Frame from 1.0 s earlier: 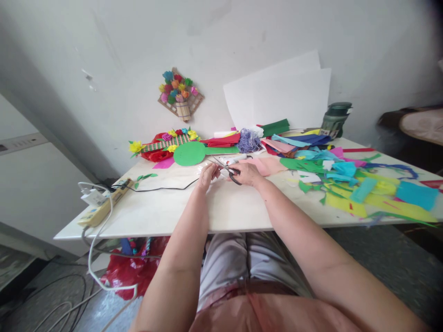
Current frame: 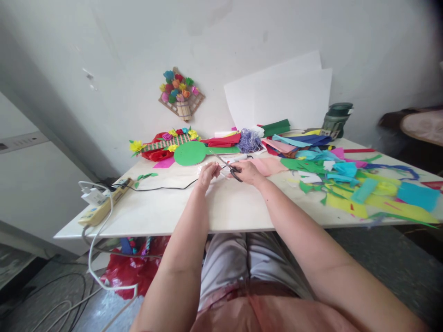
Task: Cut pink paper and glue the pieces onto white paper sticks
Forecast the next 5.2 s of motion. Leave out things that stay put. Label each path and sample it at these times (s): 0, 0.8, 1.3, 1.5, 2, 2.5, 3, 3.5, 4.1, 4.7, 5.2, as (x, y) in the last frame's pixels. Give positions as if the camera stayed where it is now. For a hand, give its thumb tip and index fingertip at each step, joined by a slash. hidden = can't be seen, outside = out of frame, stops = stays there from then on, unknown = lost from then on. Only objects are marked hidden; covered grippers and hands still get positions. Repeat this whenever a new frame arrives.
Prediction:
black-handled scissors: (230, 167) (228, 168) (230, 166) (230, 166) (235, 160) (238, 161) (243, 157) (240, 158) (238, 159) (236, 160) (235, 160)
pink-wrapped paper stick: (220, 169) (218, 169) (218, 169) (218, 169) (227, 169) (230, 168) (227, 163) (224, 168) stops
left hand: (218, 162)/(221, 170) (217, 162)/(219, 169) (216, 161)/(219, 168) (217, 161)/(219, 168) (225, 167)/(223, 174) (232, 169)/(231, 174) (201, 157)/(204, 162) (215, 161)/(215, 165) (220, 163)/(219, 165) (221, 163)/(221, 167) (224, 164)/(223, 167)
right hand: (228, 175)/(228, 170) (229, 176)/(228, 166) (231, 172)/(230, 165) (229, 173)/(231, 164) (228, 166)/(229, 162) (229, 167)/(233, 162) (234, 160)/(239, 156) (231, 163)/(236, 158) (230, 165)/(234, 158) unknown

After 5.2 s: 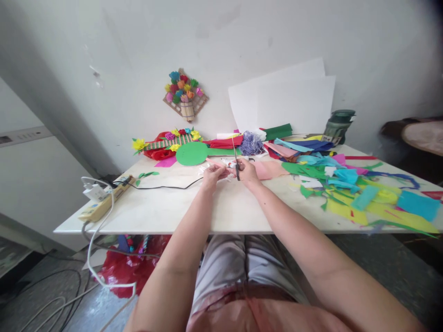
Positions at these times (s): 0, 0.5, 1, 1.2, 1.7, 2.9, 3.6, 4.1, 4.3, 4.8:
black-handled scissors: (237, 162) (237, 163) (232, 166) (233, 164) (237, 160) (242, 159) (251, 157) stops
pink-wrapped paper stick: (226, 170) (193, 156) (183, 166) (184, 168) (187, 174) stops
folded pink paper sheet: (270, 169) (270, 169) (270, 169) (270, 169) (270, 169) (270, 169) (276, 167) (252, 172) stops
left hand: (226, 165)/(225, 169) (197, 163)/(197, 163) (184, 172)/(183, 170) (193, 169)/(192, 166) (219, 175)/(221, 172) (227, 179)/(227, 177) (219, 177)/(223, 173) (228, 176)/(228, 174) (230, 176)/(228, 173) (247, 178)/(245, 171)
right hand: (228, 168)/(232, 163) (232, 169)/(235, 161) (230, 172)/(231, 166) (231, 171)/(232, 165) (237, 165)/(238, 157) (244, 164)/(243, 158) (251, 161)/(252, 158) (253, 162)/(254, 160) (255, 163)/(256, 162) (252, 166)/(253, 165)

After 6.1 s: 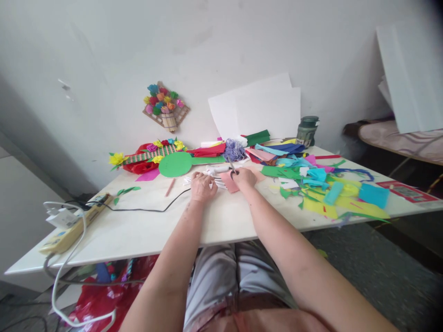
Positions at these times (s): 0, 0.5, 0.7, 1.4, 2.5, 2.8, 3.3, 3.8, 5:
black-handled scissors: (233, 169) (240, 164) (245, 164) (251, 169) (252, 171) stops
folded pink paper sheet: (232, 183) (234, 184) (234, 184) (240, 184) (219, 171) (218, 172) (223, 176) (223, 182) (214, 185)
left hand: (214, 184)/(214, 183) (216, 184)/(217, 183) (213, 183)/(216, 181) (238, 193)/(233, 190) (206, 172)/(207, 176) (205, 172)/(206, 175) (211, 179)/(209, 174) (205, 181)/(207, 171) (200, 172)/(201, 177)
right hand: (233, 173)/(235, 172) (239, 167)/(240, 166) (247, 169)/(249, 168) (252, 172)/(255, 171) (239, 176)/(236, 159) (235, 176)/(227, 160) (234, 170)/(228, 167) (230, 176)/(230, 177) (221, 177)/(225, 178)

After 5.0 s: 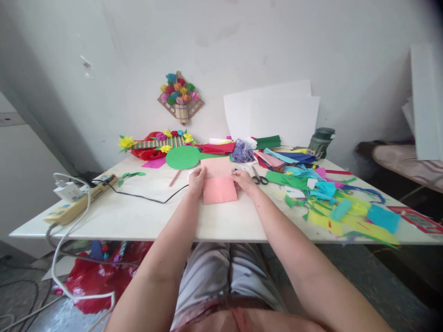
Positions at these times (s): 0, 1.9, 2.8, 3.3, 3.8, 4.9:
folded pink paper sheet: (219, 183) (213, 188) (217, 194) stops
white paper stick: hidden hidden hidden (234, 179) (238, 163) (220, 166)
left hand: (207, 167)/(207, 172) (194, 166)/(195, 168) (204, 176)/(203, 173) (203, 174)/(205, 172) (204, 172)/(206, 171) unknown
right hand: (228, 176)/(231, 177) (230, 174)/(229, 179) (238, 181)/(235, 182) (239, 184)/(235, 184) (246, 171)/(246, 169) (224, 171)/(225, 169)

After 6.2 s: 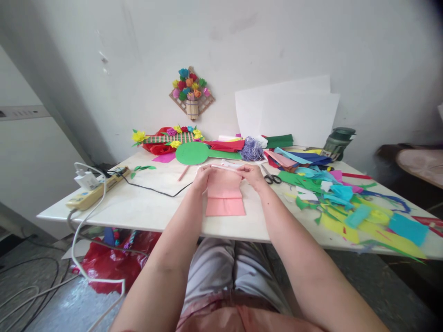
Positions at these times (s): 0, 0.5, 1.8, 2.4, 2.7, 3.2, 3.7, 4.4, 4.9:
right hand: (235, 171)/(236, 171) (241, 163)/(238, 164) (244, 162)/(239, 167) (239, 168)/(238, 168) (239, 167)/(240, 169) (240, 165)/(238, 167) (239, 166)/(238, 168) stops

